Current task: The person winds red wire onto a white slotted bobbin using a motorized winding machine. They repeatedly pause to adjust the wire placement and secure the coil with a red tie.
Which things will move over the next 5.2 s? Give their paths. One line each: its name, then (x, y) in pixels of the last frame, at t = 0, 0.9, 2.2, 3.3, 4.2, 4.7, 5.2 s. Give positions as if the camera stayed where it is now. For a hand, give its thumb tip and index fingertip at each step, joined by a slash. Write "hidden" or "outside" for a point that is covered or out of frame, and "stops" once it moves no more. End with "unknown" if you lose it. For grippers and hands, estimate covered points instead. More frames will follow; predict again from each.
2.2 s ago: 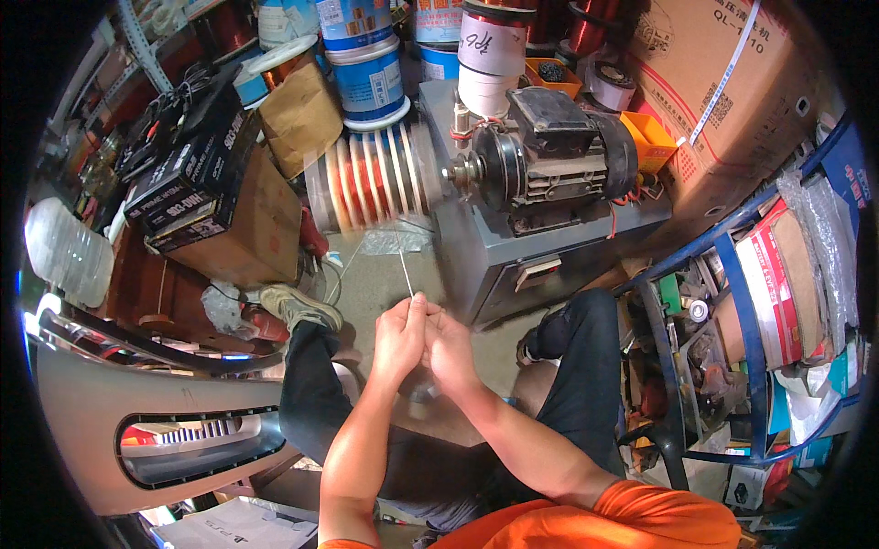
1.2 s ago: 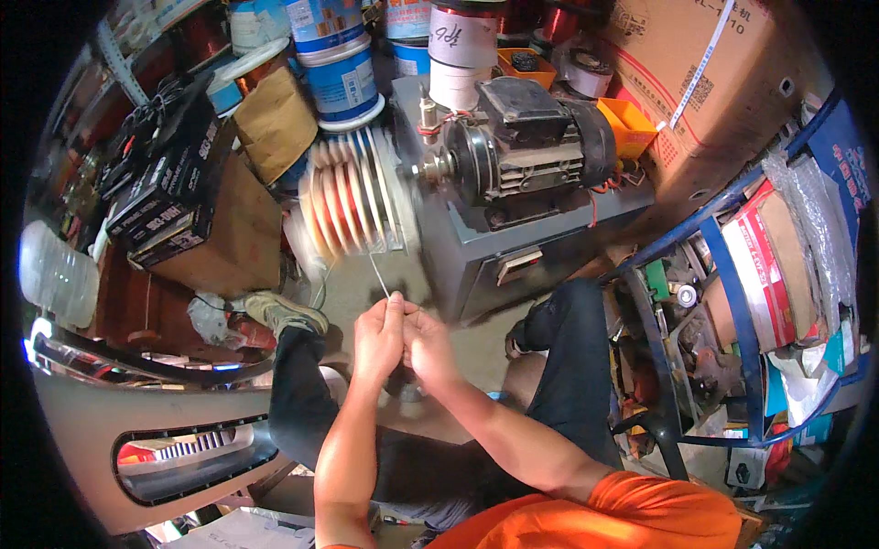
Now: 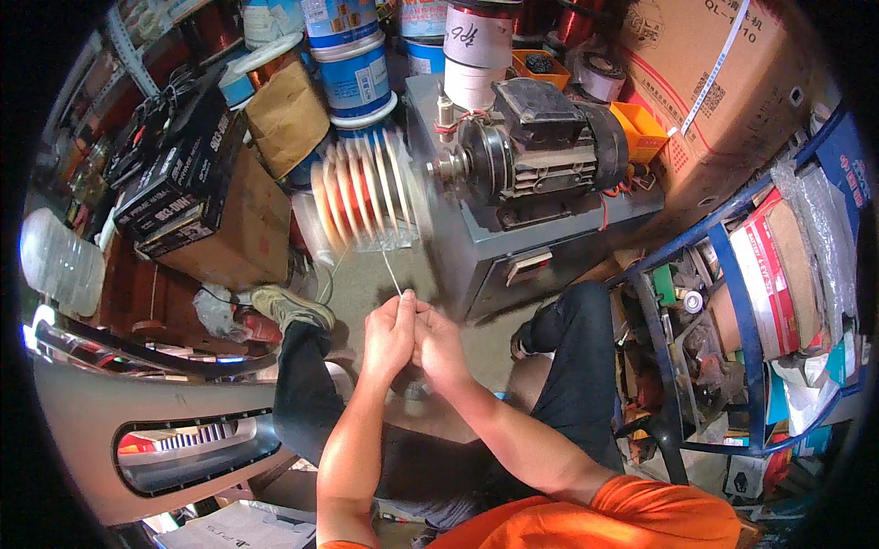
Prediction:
white slotted bobbin with red wire coils: (363, 191) (363, 191) (363, 191) (369, 188) (373, 184) (374, 184) (385, 181)
thin white wire guide sleeve: (391, 273) (393, 273) (386, 271) (403, 299) stops
yellow plastic bin of wire ties: (637, 130) (637, 130) (637, 130) (637, 130) (637, 130) (628, 130) (636, 112)
left hand: (409, 293)/(419, 308) (408, 294)/(418, 308) (403, 293)/(415, 306) (344, 265)/(342, 251) (346, 166)/(340, 127) (343, 170)/(339, 130) (344, 173)/(342, 130)
right hand: (410, 308)/(398, 311) (408, 311)/(397, 310) (405, 309)/(395, 312) (410, 315)/(411, 333) (479, 308)/(470, 288) (637, 148)/(631, 139) (644, 153)/(644, 146)

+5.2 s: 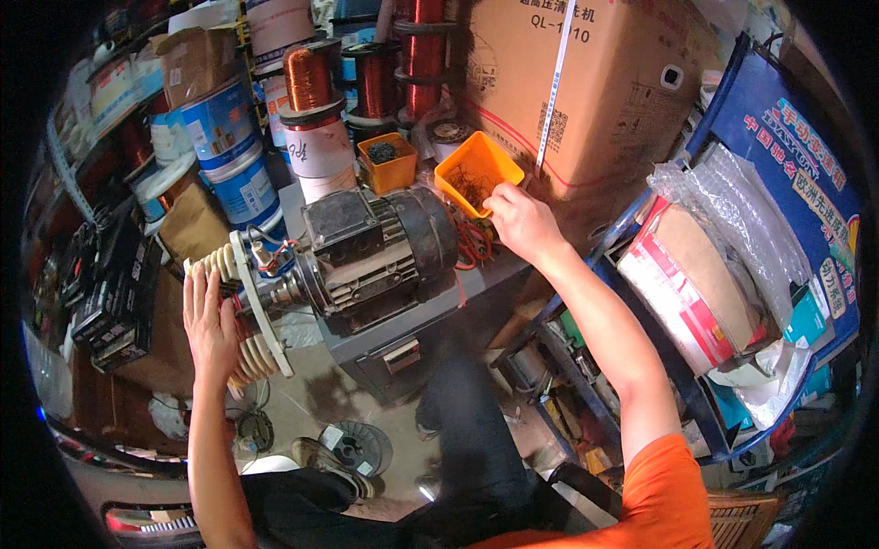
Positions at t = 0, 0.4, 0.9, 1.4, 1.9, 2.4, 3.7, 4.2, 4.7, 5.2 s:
yellow plastic bin of wire ties: (478, 174) (477, 196) (482, 196) stops
right hand: (494, 215)/(493, 207) (464, 190)/(477, 191) (485, 191)/(485, 190) (488, 181)/(484, 181) (486, 175)/(485, 177) (495, 167)/(489, 169) (499, 168)/(493, 168) (498, 172)/(493, 172) (494, 172)/(497, 176) (487, 169)/(485, 166)

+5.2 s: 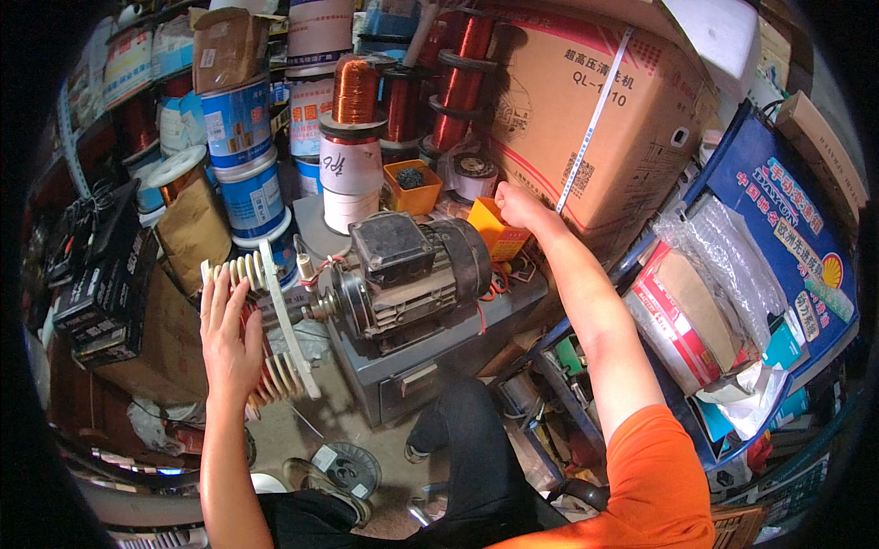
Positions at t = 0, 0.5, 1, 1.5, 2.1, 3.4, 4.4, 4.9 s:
short thin tie wire: hidden hidden (456, 221) (261, 326) (259, 332) (272, 332) (265, 318) (259, 320)
right hand: (504, 205)/(501, 201) (506, 196)/(504, 196) (457, 214)/(453, 210) (275, 327)/(276, 320) (272, 343)/(267, 320) (289, 326)/(300, 328) (280, 318)/(286, 316) (269, 318)/(274, 316)

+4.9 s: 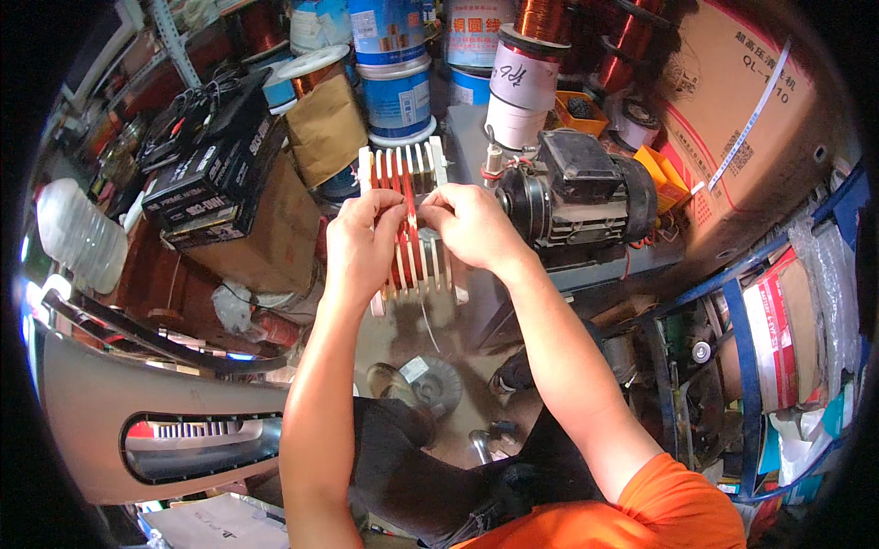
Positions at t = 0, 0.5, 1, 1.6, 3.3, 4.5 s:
left hand: (400, 209)/(396, 204) (407, 213)/(402, 200) (409, 208)/(402, 203) (388, 201)/(385, 197) (375, 198)/(369, 194) (356, 207)/(360, 201)
right hand: (425, 210)/(428, 210) (415, 199)/(421, 202) (425, 194)/(420, 187) (434, 224)/(443, 218) (415, 208)/(438, 208) (663, 178)/(664, 178)

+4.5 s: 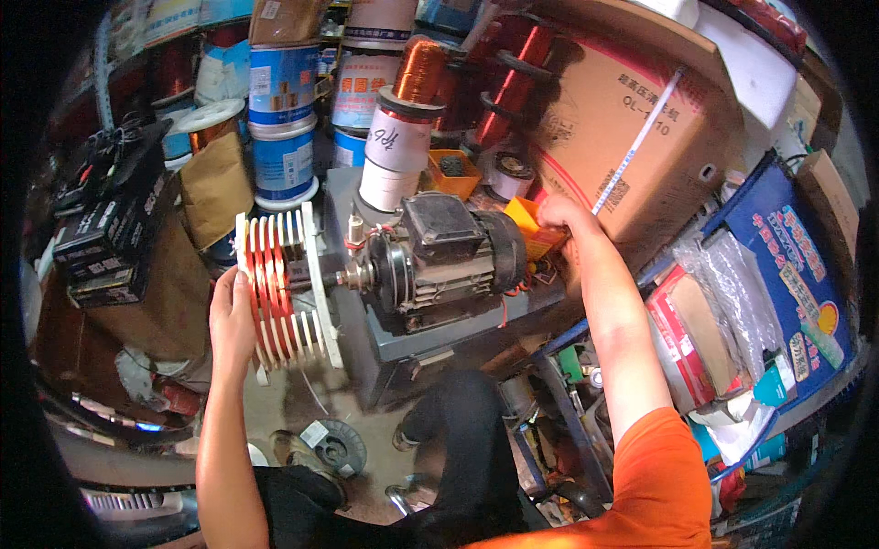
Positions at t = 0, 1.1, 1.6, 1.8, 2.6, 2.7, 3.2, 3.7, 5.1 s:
short thin tie wire: hidden hidden (551, 188) (503, 215) (281, 304) (283, 301) (271, 302) (273, 279) (281, 276)
left hand: (240, 275)/(244, 268) (238, 276)/(241, 271) (239, 275)/(239, 263) (235, 279)/(227, 264) (260, 283)/(267, 271) (240, 283)/(252, 257) (246, 282)/(252, 286) (245, 267)/(242, 262) (270, 280)/(257, 268)
right hand: (542, 224)/(543, 225) (535, 219)/(540, 218) (552, 184)/(551, 182) (515, 197)/(508, 198) (285, 319)/(288, 321) (307, 292)/(302, 299) (282, 316)/(285, 319) (295, 286)/(301, 288) (290, 278)/(299, 275)

